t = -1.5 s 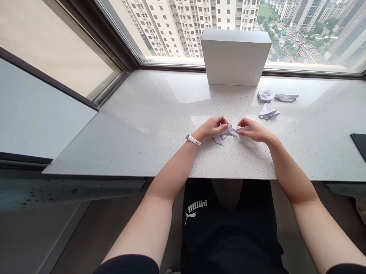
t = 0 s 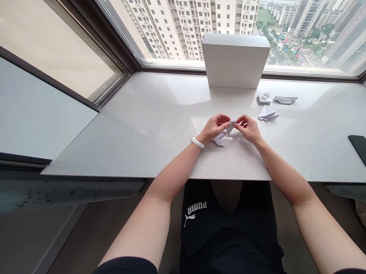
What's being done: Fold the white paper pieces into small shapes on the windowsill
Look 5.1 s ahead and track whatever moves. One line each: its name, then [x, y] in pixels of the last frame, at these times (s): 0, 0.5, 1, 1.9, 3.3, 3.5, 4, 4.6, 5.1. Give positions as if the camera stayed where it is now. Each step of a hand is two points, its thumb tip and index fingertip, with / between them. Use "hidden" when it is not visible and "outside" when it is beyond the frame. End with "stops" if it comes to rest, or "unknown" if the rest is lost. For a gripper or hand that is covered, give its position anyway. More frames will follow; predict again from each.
small white origami figure: [231, 126] [227, 119] [224, 117] [228, 121] [230, 124] [230, 124] [230, 122] [295, 99] [289, 112]
left hand: [234, 124]/[230, 121] [228, 115]/[223, 116] [224, 111]/[216, 113] [230, 117]/[225, 118] [232, 120]/[228, 120] [233, 121]/[228, 123] [232, 119]/[225, 122] [230, 116]/[227, 120] [230, 115]/[227, 120]
right hand: [229, 122]/[237, 124] [224, 130]/[228, 130] [220, 143]/[219, 145] [232, 117]/[233, 121] [230, 118]/[233, 121] [231, 117]/[233, 121] [229, 118]/[232, 122] [294, 93]/[296, 100] [293, 113]/[294, 112]

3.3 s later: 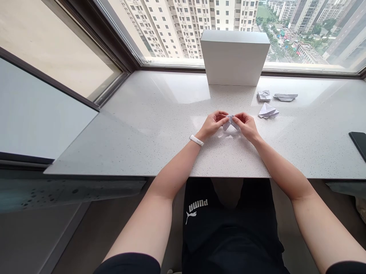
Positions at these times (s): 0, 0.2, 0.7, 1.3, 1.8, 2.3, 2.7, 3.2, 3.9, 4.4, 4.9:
small white origami figure: [230, 122] [230, 122] [229, 120] [295, 96] [289, 110] stops
left hand: [232, 119]/[228, 118] [232, 120]/[228, 121] [232, 117]/[225, 120] [230, 114]/[227, 119] [230, 114]/[227, 119] [229, 116]/[227, 119] [229, 115]/[227, 119] [232, 123]/[230, 124] stops
right hand: [230, 116]/[233, 119] [231, 115]/[233, 119] [229, 116]/[232, 121] [295, 90]/[296, 98] [293, 111]/[295, 110] [294, 110]/[293, 110] [305, 109]/[303, 107] [230, 132]/[231, 133] [233, 128]/[234, 130] stops

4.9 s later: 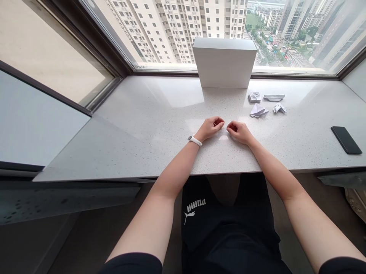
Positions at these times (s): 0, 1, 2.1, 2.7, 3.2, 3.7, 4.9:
white origami boat: [274, 97] [274, 97] [274, 97] [262, 100] hidden hidden hidden
triangular white origami piece: [259, 111] [259, 111] [259, 111] [259, 111] [240, 134] hidden hidden
small white origami figure: [280, 109] [280, 109] [280, 109] [280, 109] [280, 109] [250, 124] hidden
left hand: [224, 124]/[223, 125] [223, 122]/[222, 124] [223, 121]/[222, 124] [223, 121]/[221, 125] [229, 125]/[222, 110] [228, 129]/[227, 115] [227, 137]/[227, 121]
right hand: [227, 129]/[227, 131] [227, 128]/[228, 130] [295, 109]/[295, 110] [263, 94]/[267, 91] [230, 117]/[229, 112] [252, 111]/[253, 110] [230, 120]/[229, 116]

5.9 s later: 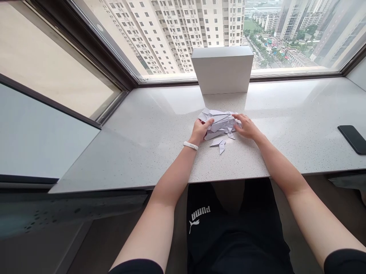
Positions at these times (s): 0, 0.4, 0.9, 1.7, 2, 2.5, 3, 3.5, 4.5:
left hand: [216, 117]/[208, 118] [216, 123]/[206, 111] [223, 128]/[220, 120] [212, 113]/[210, 115] [216, 118]/[208, 112] [224, 137]/[223, 123] [218, 120]/[216, 117] [207, 112]/[204, 113] [222, 145]/[220, 119]
right hand: [234, 125]/[229, 117] [229, 127]/[230, 115] [228, 132]/[225, 120] [233, 117]/[233, 115] [230, 121]/[232, 112] [227, 136]/[225, 122] [232, 121]/[230, 119] [237, 112]/[238, 109] [224, 134]/[225, 116]

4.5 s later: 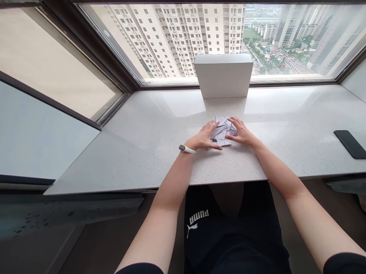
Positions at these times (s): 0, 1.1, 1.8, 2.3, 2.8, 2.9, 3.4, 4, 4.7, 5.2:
pile of white origami shapes: [223, 131] [229, 121] [227, 131] [227, 131] [227, 131] [227, 130] [217, 126] [176, 123] stops
left hand: [222, 147]/[220, 122] [212, 117]/[209, 112] [224, 142]/[220, 119] [229, 146]/[223, 117] [234, 145]/[231, 122] [237, 145]/[231, 122] [229, 133]/[218, 123] [198, 121]/[183, 112] [239, 183]/[243, 166] [195, 126]/[196, 120]
right hand: [224, 137]/[225, 119] [233, 118]/[231, 112] [233, 122]/[235, 118] [224, 134]/[223, 123] [231, 123]/[229, 117] [233, 121]/[229, 117] [242, 115]/[237, 114] stops

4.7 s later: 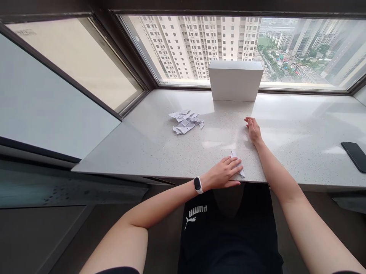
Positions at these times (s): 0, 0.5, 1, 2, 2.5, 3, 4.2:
pile of white origami shapes: [185, 122] [185, 122] [181, 120] [179, 117] [174, 114] hidden [181, 119]
left hand: [239, 184]/[244, 168] [202, 125]/[205, 120] [198, 122]/[195, 117] [191, 123]/[183, 113] [168, 103]/[170, 108] unknown

